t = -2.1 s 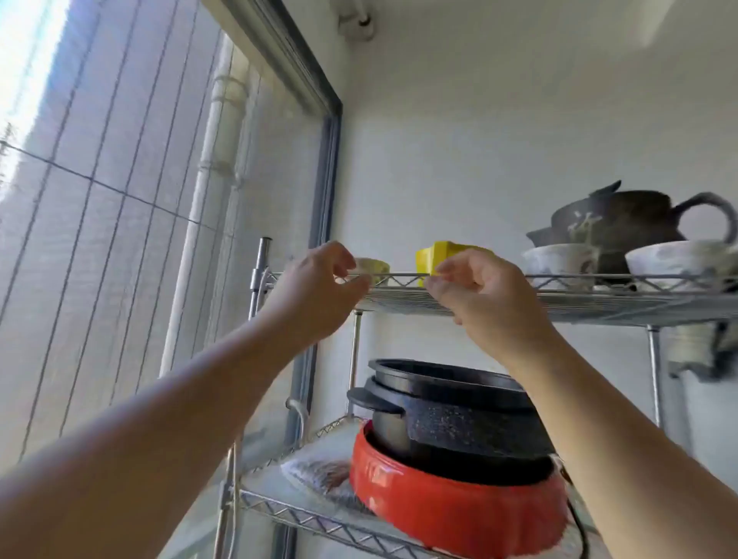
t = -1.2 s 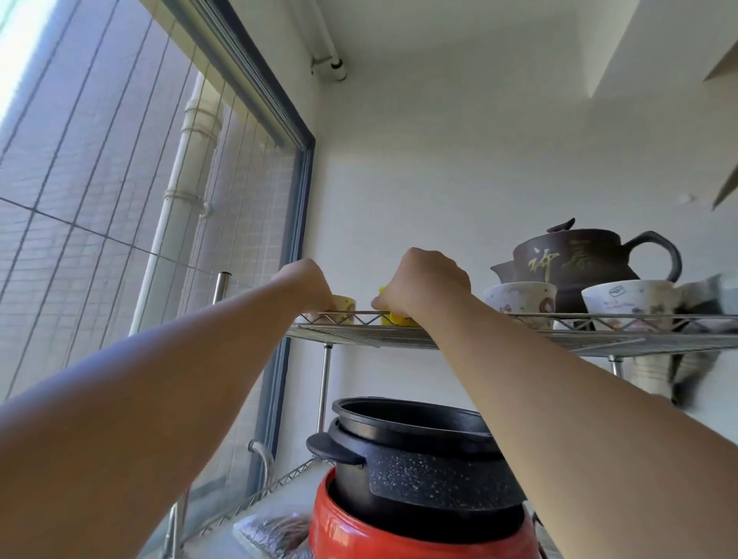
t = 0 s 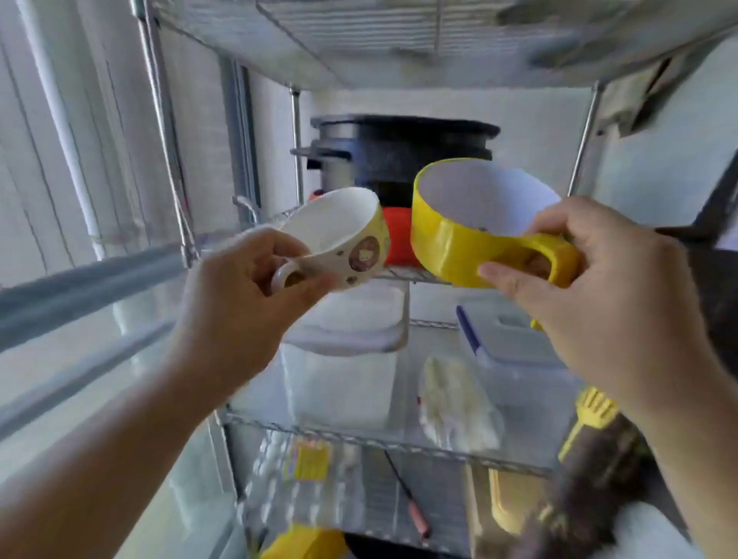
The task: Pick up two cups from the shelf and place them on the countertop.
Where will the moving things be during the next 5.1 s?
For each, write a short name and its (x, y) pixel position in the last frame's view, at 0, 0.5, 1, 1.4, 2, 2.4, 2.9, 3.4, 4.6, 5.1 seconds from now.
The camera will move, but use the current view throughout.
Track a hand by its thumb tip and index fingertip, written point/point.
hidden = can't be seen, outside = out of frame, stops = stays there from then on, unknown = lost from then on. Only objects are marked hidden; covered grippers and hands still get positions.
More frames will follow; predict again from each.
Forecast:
small white patterned mug: (336, 240) (453, 518) outside hidden hidden hidden hidden hidden hidden hidden
large yellow cartoon mug: (484, 224) outside outside hidden hidden hidden hidden hidden hidden hidden
left hand: (335, 283)/(311, 267) outside/(431, 534) outside unknown
right hand: (478, 270)/(526, 246) outside unknown

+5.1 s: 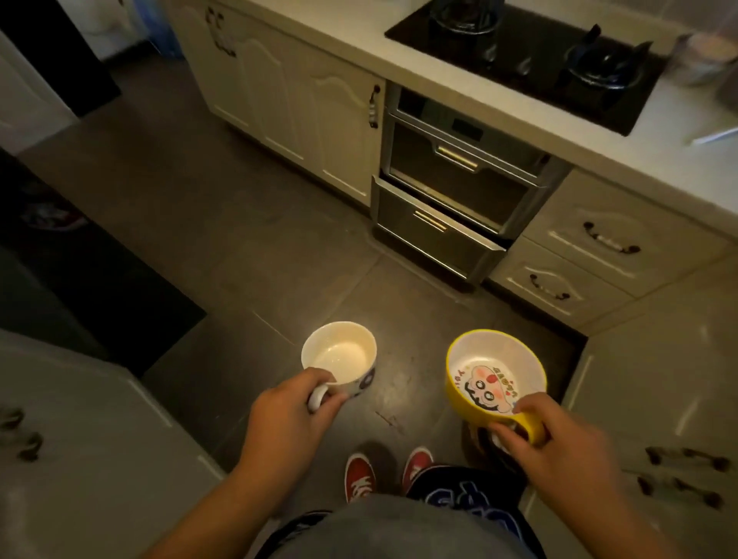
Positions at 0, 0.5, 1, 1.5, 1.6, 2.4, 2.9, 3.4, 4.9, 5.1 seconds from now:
small white patterned mug: (340, 360) (336, 220) (226, 178) (194, 103) (192, 87) (119, 40) outside outside outside outside
large yellow cartoon mug: (496, 378) (449, 212) (302, 126) (293, 76) (290, 70) outside outside outside outside outside
left hand: (349, 401)/(342, 390) (349, 232)/(341, 221) (240, 182)/(232, 172) (195, 101)/(188, 94) (192, 83)/(185, 76) (120, 35)/(114, 28) outside outside outside outside
right hand: (491, 439)/(514, 422) (453, 238)/(465, 222) (312, 137)/(318, 120) (290, 80)/(296, 69) (287, 73)/(294, 61) outside outside outside outside outside

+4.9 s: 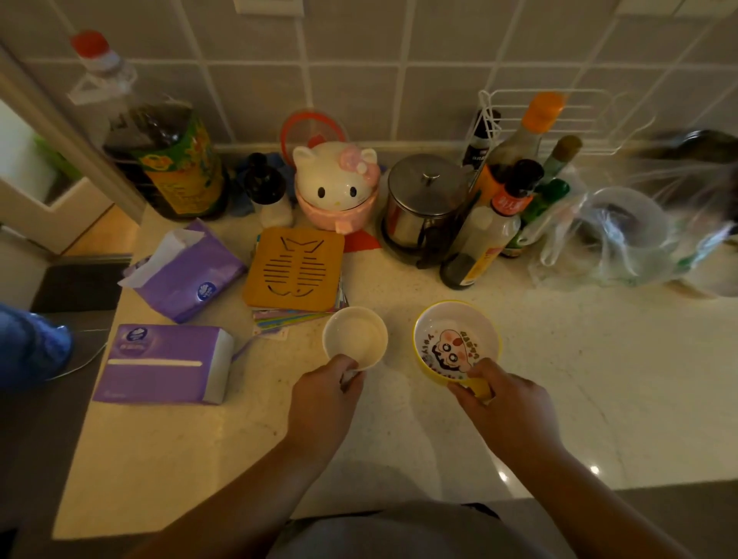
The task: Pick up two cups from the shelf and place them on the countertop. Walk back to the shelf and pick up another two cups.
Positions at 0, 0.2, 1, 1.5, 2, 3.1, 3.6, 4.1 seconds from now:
large yellow cartoon mug: (457, 342) (458, 342) (457, 344) (447, 332) (441, 338) (441, 338) (441, 338) hidden
left hand: (364, 375)/(361, 376) (377, 386)/(353, 355) (373, 426)/(317, 377) (376, 425)/(318, 376) (369, 426)/(318, 377) outside outside outside
right hand: (451, 389)/(468, 376) (454, 388)/(471, 374) (461, 392)/(481, 383) (452, 377)/(469, 366) (450, 406)/(483, 350) outside outside outside

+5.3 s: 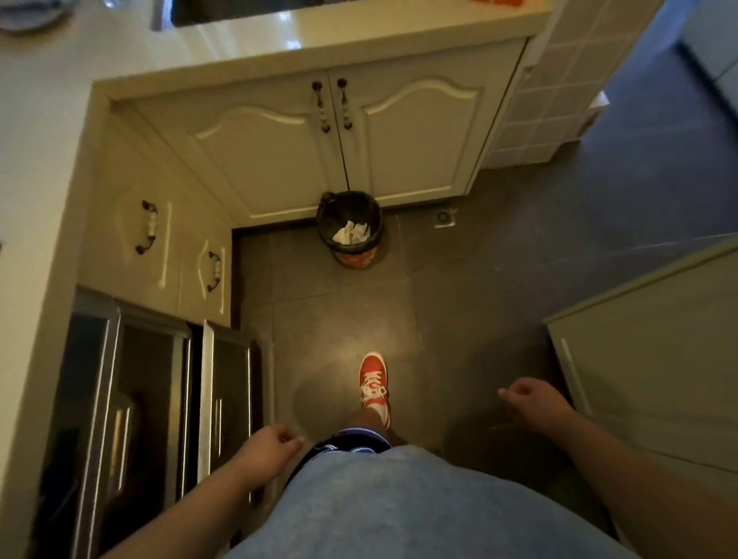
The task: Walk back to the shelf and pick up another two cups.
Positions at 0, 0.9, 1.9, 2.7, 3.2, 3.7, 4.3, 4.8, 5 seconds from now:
left hand: (302, 441)/(298, 448) (479, 180)/(472, 185) (660, 64)/(646, 72) (714, 22)/(709, 23) outside outside outside outside outside
right hand: (499, 394)/(510, 407) (607, 294)/(612, 306) (729, 177)/(729, 185) outside outside outside outside outside outside

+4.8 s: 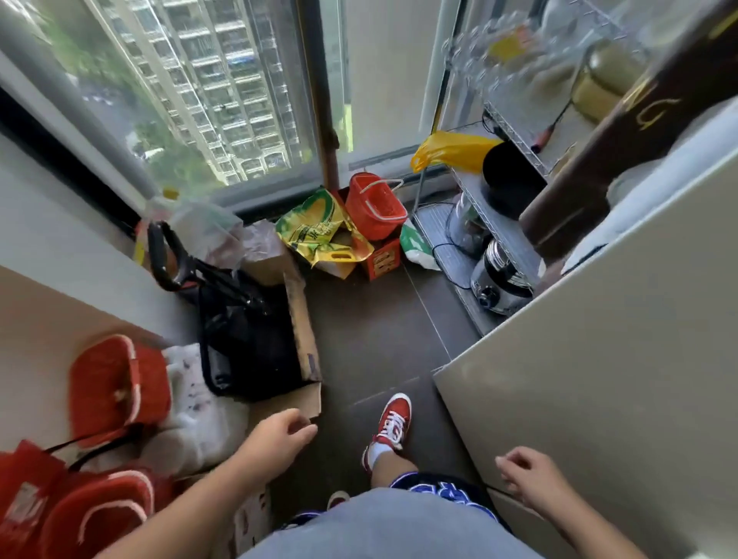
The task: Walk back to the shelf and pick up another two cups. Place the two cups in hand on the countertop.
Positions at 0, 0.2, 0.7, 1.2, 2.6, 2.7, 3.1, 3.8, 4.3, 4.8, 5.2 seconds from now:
white handleless cup with brown cartoon print: hidden hidden hidden hidden hidden hidden hidden hidden hidden outside (694, 219)
white handleless cup with pink and orange print: hidden hidden hidden hidden hidden hidden hidden hidden hidden outside (646, 420)
left hand: (318, 427)/(316, 430) (364, 345)/(364, 348) (487, 124)/(493, 121) outside unknown
right hand: (501, 469)/(506, 479) (474, 372)/(479, 379) (510, 118)/(509, 124) outside unknown

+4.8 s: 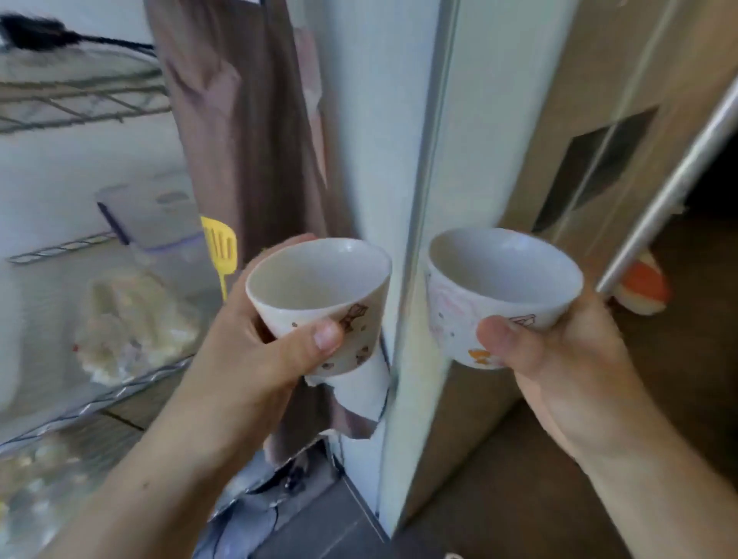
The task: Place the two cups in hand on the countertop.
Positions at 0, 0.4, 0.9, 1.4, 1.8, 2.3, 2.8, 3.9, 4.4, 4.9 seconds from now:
white handleless cup with brown cartoon print: (322, 305) (594, 385) outside outside outside outside outside outside outside outside
white handleless cup with pink and orange print: (500, 296) outside outside outside outside outside outside outside outside outside
left hand: (349, 334)/(323, 251) (643, 437)/(574, 361) outside outside outside outside outside outside outside outside
right hand: (472, 332)/(475, 242) outside outside outside outside outside outside outside outside unknown

